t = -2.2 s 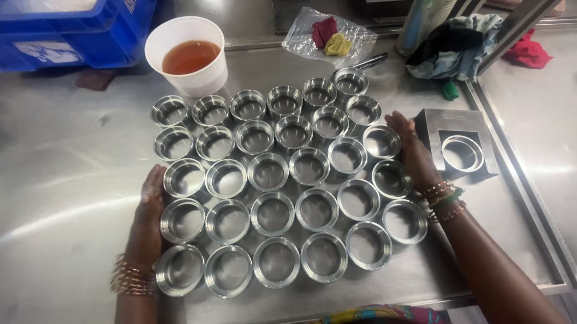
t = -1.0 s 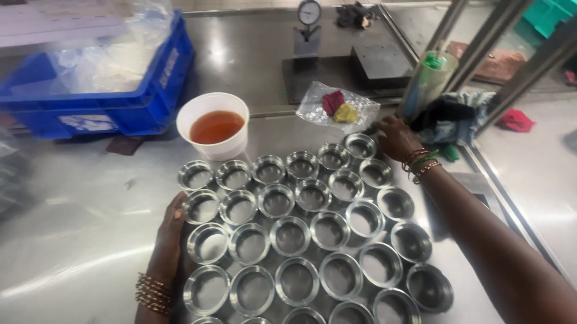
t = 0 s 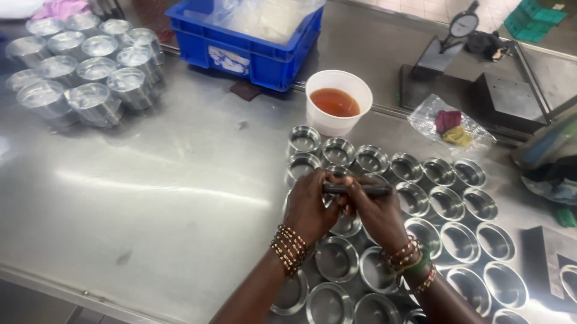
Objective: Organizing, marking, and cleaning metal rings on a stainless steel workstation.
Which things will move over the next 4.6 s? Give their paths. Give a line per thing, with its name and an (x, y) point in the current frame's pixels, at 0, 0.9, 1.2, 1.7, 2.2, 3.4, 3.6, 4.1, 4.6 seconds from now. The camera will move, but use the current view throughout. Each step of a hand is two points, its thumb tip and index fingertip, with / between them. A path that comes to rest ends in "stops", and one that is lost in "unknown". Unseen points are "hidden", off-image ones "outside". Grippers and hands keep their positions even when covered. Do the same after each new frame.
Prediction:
black marker: (357, 189) (316, 162) (336, 178) (365, 199) (395, 196) (481, 200) (495, 210) (513, 209) (484, 250)
left hand: (342, 196)/(332, 174) (268, 164)/(259, 164) (268, 164)/(259, 165) (268, 163)/(260, 164) (266, 167)/(257, 168) (257, 168)/(247, 170) (257, 168)/(247, 169) (253, 168)/(242, 168) (259, 166)/(250, 166)
right hand: (349, 182)/(339, 184) (308, 166)/(308, 151) (323, 179)/(321, 164) (355, 199)/(353, 185) (383, 197)/(382, 184) (461, 196)/(457, 189) (476, 206)/(471, 198) (495, 205)/(491, 199) (453, 248)/(444, 231)

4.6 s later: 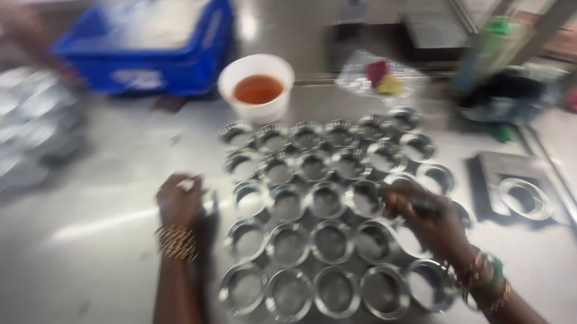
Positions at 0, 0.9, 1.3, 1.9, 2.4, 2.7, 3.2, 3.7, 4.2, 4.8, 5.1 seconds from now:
black marker: (415, 201) (264, 227) (283, 248) (334, 244) (366, 258) (409, 218) (446, 244) (470, 245) (487, 222) (443, 291) outside
left hand: (199, 177)/(191, 180) (193, 172)/(187, 176) (194, 172)/(187, 176) (194, 171)/(187, 177) (197, 172)/(188, 176) (196, 176)/(188, 178) (194, 178)/(186, 182) (189, 180)/(179, 184) (183, 181)/(176, 184) (185, 179)/(177, 183) (183, 175)/(176, 177)
right hand: (394, 204)/(385, 189) (257, 238)/(252, 216) (268, 251)/(263, 231) (313, 243)/(311, 225) (351, 263)/(349, 243) (394, 221)/(388, 208) (426, 241)/(422, 227) (453, 241)/(448, 230) (466, 212)/(463, 206) (430, 287)/(417, 279) outside

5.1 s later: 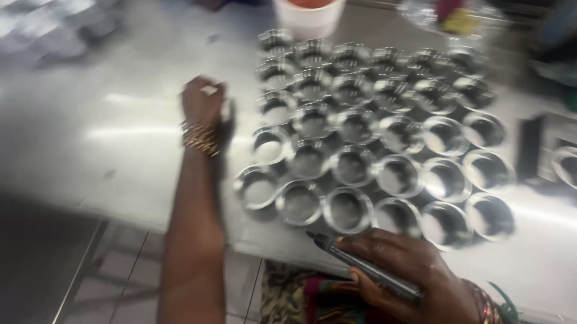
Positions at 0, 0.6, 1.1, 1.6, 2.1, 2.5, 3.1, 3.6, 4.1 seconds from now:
black marker: (365, 266) (289, 285) (348, 301) (369, 280) (395, 308) (462, 316) outside (524, 321) outside
left hand: (222, 85)/(216, 86) (219, 79)/(212, 84) (223, 84)/(216, 87) (221, 84)/(214, 88) (224, 82)/(216, 84) (219, 87)/(214, 88) (216, 92)/(211, 92) (219, 89)/(215, 89) (312, 97)/(305, 127)
right hand: (352, 280)/(338, 241) (281, 288)/(269, 266) (333, 305)/(325, 276) (357, 285)/(352, 255) (382, 313)/(376, 283) (448, 309)/(451, 279) outside/(438, 303) (507, 318)/(512, 291) (576, 289)/(575, 267)

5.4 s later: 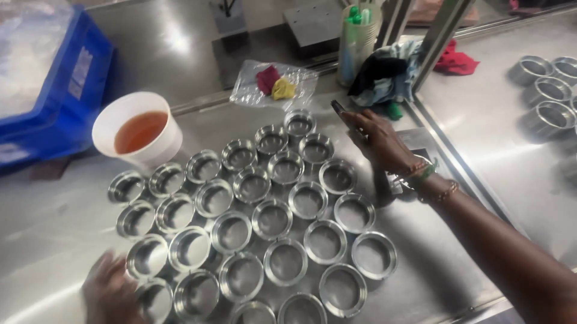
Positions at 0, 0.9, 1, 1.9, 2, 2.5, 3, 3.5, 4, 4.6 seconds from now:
black marker: (350, 120) (304, 118) stops
marker with green end: (394, 111) (360, 153) (357, 157) (260, 245) (204, 235) (101, 195) (107, 192) (162, 175) (163, 193) (191, 168)
light blue and black rag: (386, 74) (372, 98) stops
left hand: (106, 290)/(98, 268) outside/(96, 305) outside/(152, 288) outside/(105, 307) outside/(58, 274) (56, 243)/(74, 252) (52, 246)/(73, 254) (45, 248)/(68, 253) (43, 251)/(67, 254) (48, 252)/(71, 254)

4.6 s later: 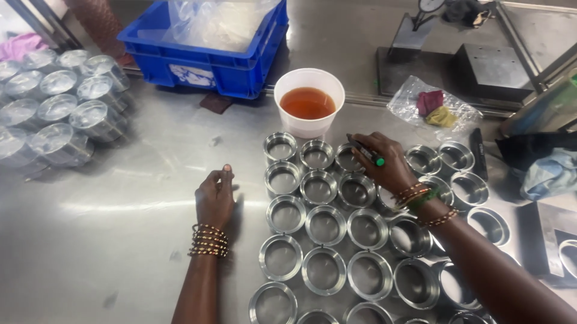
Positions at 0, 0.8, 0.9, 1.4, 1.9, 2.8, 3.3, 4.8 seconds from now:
marker with green end: (366, 150) (403, 158) (403, 164) (406, 183) (435, 174) (464, 153) (483, 172) (322, 216)
right hand: (354, 154)/(353, 137) (387, 159)/(386, 144) (391, 163)/(391, 146) (393, 176)/(390, 163) (420, 171)/(419, 154) (452, 152)/(453, 137) (463, 172)/(464, 154) (308, 223)/(307, 199)

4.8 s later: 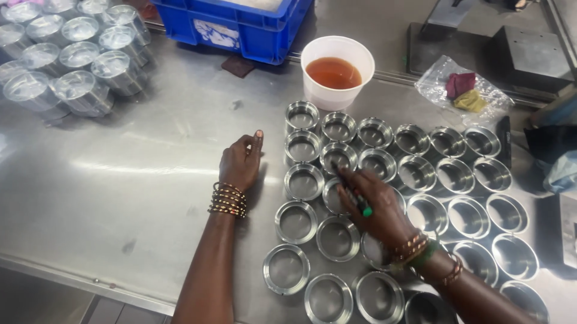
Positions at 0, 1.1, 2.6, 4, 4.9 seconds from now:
marker with green end: (352, 191) (413, 232) (488, 225) (534, 241) (302, 280)
left hand: (261, 132)/(259, 146) (254, 134)/(253, 149) (247, 133)/(248, 146) (232, 130)/(235, 142) (230, 119)/(238, 133)
right hand: (337, 196)/(338, 172) (395, 228)/(393, 200) (471, 226)/(471, 202) (513, 241)/(516, 214) (296, 279)/(289, 247)

